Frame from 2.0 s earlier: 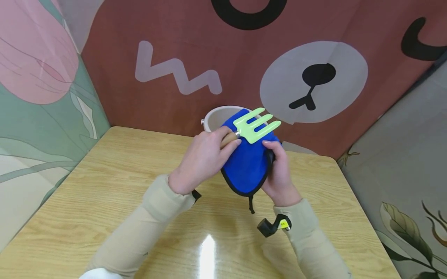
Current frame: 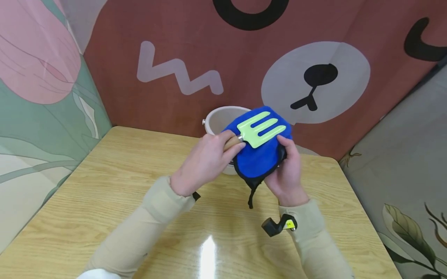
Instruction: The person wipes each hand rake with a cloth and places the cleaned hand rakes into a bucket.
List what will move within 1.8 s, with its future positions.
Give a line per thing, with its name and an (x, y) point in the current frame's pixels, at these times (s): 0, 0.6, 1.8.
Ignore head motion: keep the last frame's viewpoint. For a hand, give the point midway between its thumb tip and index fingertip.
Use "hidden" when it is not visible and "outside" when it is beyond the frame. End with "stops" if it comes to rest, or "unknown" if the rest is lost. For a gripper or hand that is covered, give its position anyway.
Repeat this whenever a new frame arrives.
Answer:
blue cloth with black trim: (259, 149) (247, 156) (265, 147)
right hand: (277, 129) (257, 138) (282, 129)

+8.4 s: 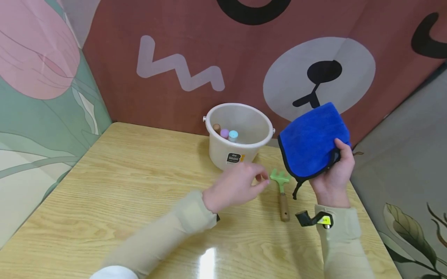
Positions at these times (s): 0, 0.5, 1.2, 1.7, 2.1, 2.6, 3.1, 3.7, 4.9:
green claw hand rake with wooden handle: (282, 194) (282, 194) (282, 194) (282, 193) (282, 198) (272, 200) (266, 197) (264, 178) (246, 159)
left hand: (270, 182) (280, 197) (286, 206) (288, 214) (277, 205) (268, 203) (260, 201) (259, 182) (241, 162)

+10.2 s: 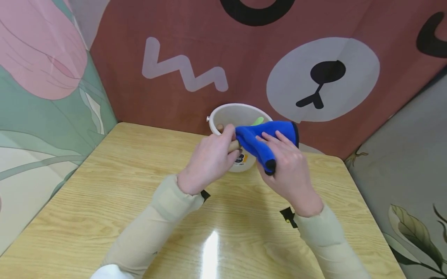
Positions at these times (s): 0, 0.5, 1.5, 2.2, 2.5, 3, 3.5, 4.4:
green claw hand rake with wooden handle: (237, 144) (242, 147) (243, 148) (240, 143) (239, 142) (244, 145) (243, 146) (246, 144)
blue cloth with black trim: (267, 140) (270, 136) (269, 135) (268, 136) (268, 137) (272, 134) (277, 137) (288, 139)
right hand: (258, 148) (259, 142) (256, 139) (260, 145) (261, 145) (262, 138) (283, 130) (297, 124)

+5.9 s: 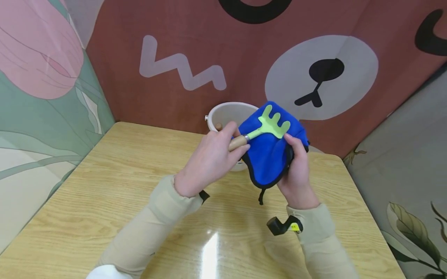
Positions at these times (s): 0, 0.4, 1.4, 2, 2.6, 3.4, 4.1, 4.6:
blue cloth with black trim: (272, 144) (266, 149) (254, 153) (266, 150) (272, 148) (284, 139) (282, 137) (278, 138)
right hand: (290, 129) (282, 133) (263, 139) (284, 134) (293, 130) (307, 122) (300, 120) (295, 123)

